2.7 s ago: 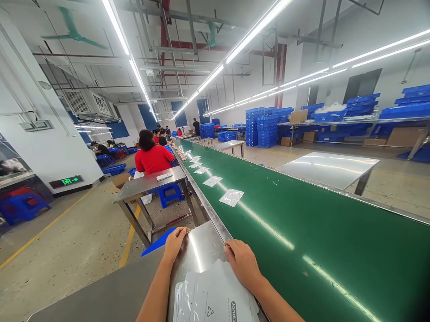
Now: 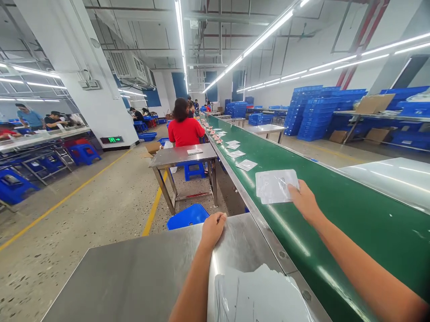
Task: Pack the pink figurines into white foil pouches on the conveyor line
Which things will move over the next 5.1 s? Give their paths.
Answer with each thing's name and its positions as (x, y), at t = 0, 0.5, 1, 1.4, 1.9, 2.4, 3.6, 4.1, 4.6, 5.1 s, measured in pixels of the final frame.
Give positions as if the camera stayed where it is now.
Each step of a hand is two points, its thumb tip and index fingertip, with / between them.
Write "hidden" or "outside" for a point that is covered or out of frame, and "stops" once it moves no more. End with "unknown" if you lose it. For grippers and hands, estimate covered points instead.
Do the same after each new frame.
stack of white foil pouches: (259, 299) (259, 299) (259, 299) (259, 299) (259, 299) outside outside outside outside outside
white foil pouch: (277, 186) (273, 296) outside outside outside hidden hidden hidden hidden hidden
white foil pouch: (274, 188) (280, 316) outside hidden hidden hidden hidden hidden hidden hidden
white foil pouch: (247, 165) (247, 165) (247, 165) (247, 165) (247, 165) (247, 165) (247, 165) (247, 165) (247, 165) (307, 222)
left hand: (225, 215)/(227, 218) (224, 216)/(227, 220) (224, 216)/(227, 220) (224, 216)/(227, 220) (240, 237)/(240, 223) outside outside/(230, 286) outside outside outside/(296, 296)
right hand: (289, 186)/(288, 183) (299, 281)/(291, 286) outside/(307, 310) (306, 299)/(296, 279) (272, 284)/(260, 269) (264, 280)/(258, 279) (273, 290)/(258, 269) (267, 301)/(255, 285) (268, 265)/(261, 256) (299, 234)/(299, 237)

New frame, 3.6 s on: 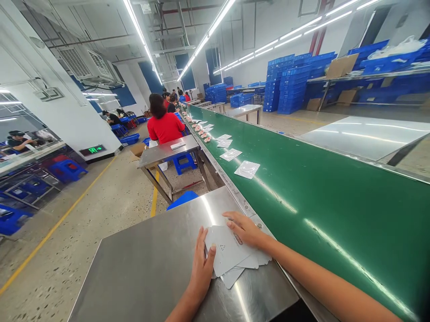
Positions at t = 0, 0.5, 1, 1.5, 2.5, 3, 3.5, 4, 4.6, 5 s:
stack of white foil pouches: (234, 252) (231, 251) (231, 248) (233, 245) (235, 225) stops
white foil pouch: (247, 169) (247, 169) (247, 169) (272, 177) (236, 166) (243, 162) hidden hidden hidden hidden
white foil pouch: (230, 155) (230, 155) (230, 155) (230, 155) (254, 165) (237, 181) (224, 180) (219, 172) hidden hidden
white foil pouch: (224, 143) (224, 143) (224, 143) (224, 143) (224, 143) (224, 143) (250, 151) (245, 161) (234, 181) (229, 222)
white foil pouch: (224, 137) (224, 137) (224, 137) (224, 137) (224, 137) (224, 137) (224, 137) (224, 137) (224, 137) (257, 149)
left hand: (211, 246)/(206, 229) (232, 272)/(232, 246) (232, 274)/(233, 249) (239, 239)/(241, 220) (215, 180)/(215, 178) (220, 172)/(226, 175) (216, 178)/(217, 179) (214, 170)/(216, 171) (225, 181)/(226, 182) (227, 218)/(228, 218)
right hand: (229, 222)/(223, 215) (228, 230)/(223, 225) (231, 212)/(228, 209) (256, 190)/(258, 192) (245, 176)/(245, 176) (235, 175)/(230, 175) (242, 162)/(244, 157) (245, 166)/(243, 171) (239, 162)/(239, 167) (249, 163)/(251, 162)

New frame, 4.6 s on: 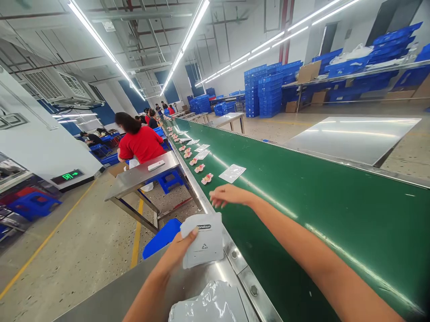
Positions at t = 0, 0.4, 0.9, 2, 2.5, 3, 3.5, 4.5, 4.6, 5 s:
white foil pouch: (202, 240) outside (207, 321) hidden hidden hidden hidden hidden hidden hidden
white foil pouch: (232, 173) (235, 178) (242, 178) (211, 238) (220, 238) (221, 253) (292, 264) outside stops
white foil pouch: hidden hidden hidden hidden hidden hidden outside outside outside (203, 292)
pink bunny figurine: (207, 179) (207, 179) (207, 179) (221, 202) (222, 210) hidden hidden hidden hidden hidden
pink bunny figurine: (200, 168) (200, 168) (200, 168) (200, 168) (200, 168) (200, 168) (200, 168) (200, 168) (200, 168) (233, 242)
left hand: (195, 231)/(200, 226) (193, 317)/(197, 309) (217, 289)/(219, 250) (214, 228)/(218, 228) (229, 242)/(226, 235) (241, 250)/(238, 233) (225, 266)/(228, 241) outside/(202, 296) (202, 313)/(205, 303) (214, 272)/(216, 259)
right hand: (215, 196)/(217, 200) (232, 186)/(235, 184) (232, 191)/(233, 186) (221, 191)/(224, 195) (227, 193)/(226, 198) (228, 244)/(228, 240) (296, 243)/(298, 245) (207, 302)/(208, 300) (209, 274)/(210, 270) (238, 214)/(243, 222)

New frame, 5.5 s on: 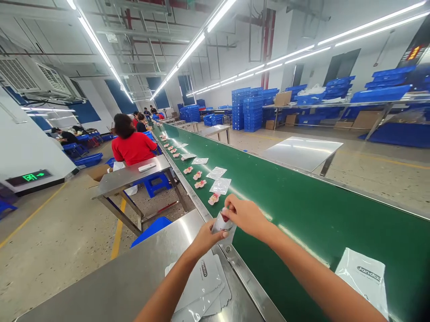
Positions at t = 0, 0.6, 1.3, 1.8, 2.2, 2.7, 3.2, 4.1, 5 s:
white foil pouch: (224, 229) (301, 238) (334, 248) (334, 248) (334, 248) (334, 248) hidden hidden hidden
white foil pouch: (220, 186) (229, 188) (229, 186) (235, 210) (225, 224) (254, 224) (304, 241) hidden hidden
white foil pouch: (216, 173) (216, 173) (216, 173) (216, 173) (216, 173) (216, 173) (250, 194) (236, 218) (246, 243)
pink bunny figurine: (214, 199) (214, 199) (214, 199) (228, 211) (238, 221) hidden hidden hidden hidden
pink bunny figurine: (200, 184) (200, 184) (200, 184) (200, 184) (200, 184) (200, 184) (200, 184) (200, 184) (256, 228)
left hand: (227, 231)/(225, 227) (224, 193)/(220, 192) (224, 186)/(220, 191) (227, 215)/(231, 213) (225, 226)/(225, 227) (250, 234)/(247, 227) (247, 197)/(240, 194) (231, 214)/(234, 213) (245, 252)/(241, 248)
right hand: (227, 209)/(227, 211) (289, 226)/(293, 230) (227, 196)/(225, 188) (230, 201)/(230, 206) (237, 212)/(243, 216) (244, 215)/(242, 213) (294, 219)/(299, 219) (247, 206)/(242, 211) (265, 236)/(259, 225)

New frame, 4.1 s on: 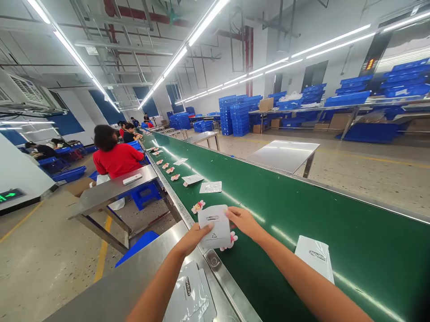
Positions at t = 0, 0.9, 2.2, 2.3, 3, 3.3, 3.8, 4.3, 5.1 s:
white foil pouch: (215, 227) (226, 252) (317, 251) stops
white foil pouch: (211, 187) (211, 187) (234, 202) (230, 205) (241, 230) (261, 271) (290, 296) (309, 310) hidden
white foil pouch: (193, 179) (193, 179) (193, 179) (193, 179) (193, 179) (193, 179) (193, 179) (193, 179) (248, 224)
pink bunny figurine: (182, 185) (182, 185) (182, 185) (182, 185) (182, 185) outside outside hidden hidden
left hand: (210, 224)/(215, 221) (225, 262)/(221, 257) (225, 206)/(222, 196) (223, 205)/(220, 196) (235, 218)/(238, 215) (250, 256)/(245, 254) (267, 279)/(262, 270) (284, 293)/(276, 274) (235, 219)/(239, 214)
right hand: (226, 213)/(224, 219) (240, 244)/(235, 233) (246, 217)/(244, 202) (236, 218)/(235, 202) (252, 223)/(250, 229) (285, 279)/(293, 286) (282, 251)/(283, 259) (281, 263)/(275, 261) (307, 246)/(303, 223)

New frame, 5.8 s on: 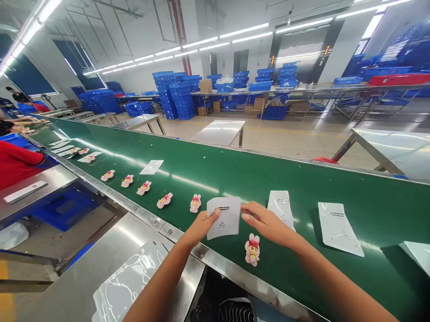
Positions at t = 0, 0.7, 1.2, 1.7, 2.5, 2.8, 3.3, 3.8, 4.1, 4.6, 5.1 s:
white foil pouch: (223, 217) (220, 229) (249, 217) (297, 219) (297, 219) (297, 219) (297, 219) (297, 219) hidden hidden hidden
white foil pouch: (152, 167) (152, 167) (152, 167) (169, 166) (217, 209) (220, 222) (228, 227) (268, 221) (282, 221) hidden hidden
pink bunny figurine: (253, 250) (231, 218) hidden hidden hidden hidden hidden hidden hidden hidden hidden
pink bunny figurine: (196, 203) (196, 203) (196, 203) (196, 203) (196, 203) (253, 227) hidden hidden hidden hidden hidden
pink bunny figurine: (165, 200) (165, 200) (165, 200) (165, 200) (165, 200) (165, 200) (165, 200) (165, 200) (240, 245) (174, 196) (107, 242)
pink bunny figurine: (144, 188) (144, 188) (144, 188) (144, 188) (144, 188) (144, 188) (144, 188) (198, 208) (180, 204) (158, 199) (99, 260)
pink bunny figurine: (127, 181) (127, 181) (127, 181) (127, 181) (127, 181) (127, 181) (127, 181) (127, 181) (171, 197) hidden hidden
pink bunny figurine: (107, 175) (107, 175) (107, 175) (107, 175) (107, 175) (107, 175) (107, 175) (107, 175) (107, 175) (137, 193) hidden
left hand: (220, 210)/(226, 215) (229, 240)/(226, 231) (208, 198)/(212, 191) (168, 176)/(168, 173) (209, 202)/(216, 198) (222, 223)/(219, 223) (237, 235)/(233, 224) (210, 210)/(205, 199) (184, 204)/(189, 193) (158, 202)/(155, 202) (98, 257)/(96, 257)
right hand: (242, 219)/(238, 215) (230, 221)/(230, 221) (250, 205)/(254, 216) unknown

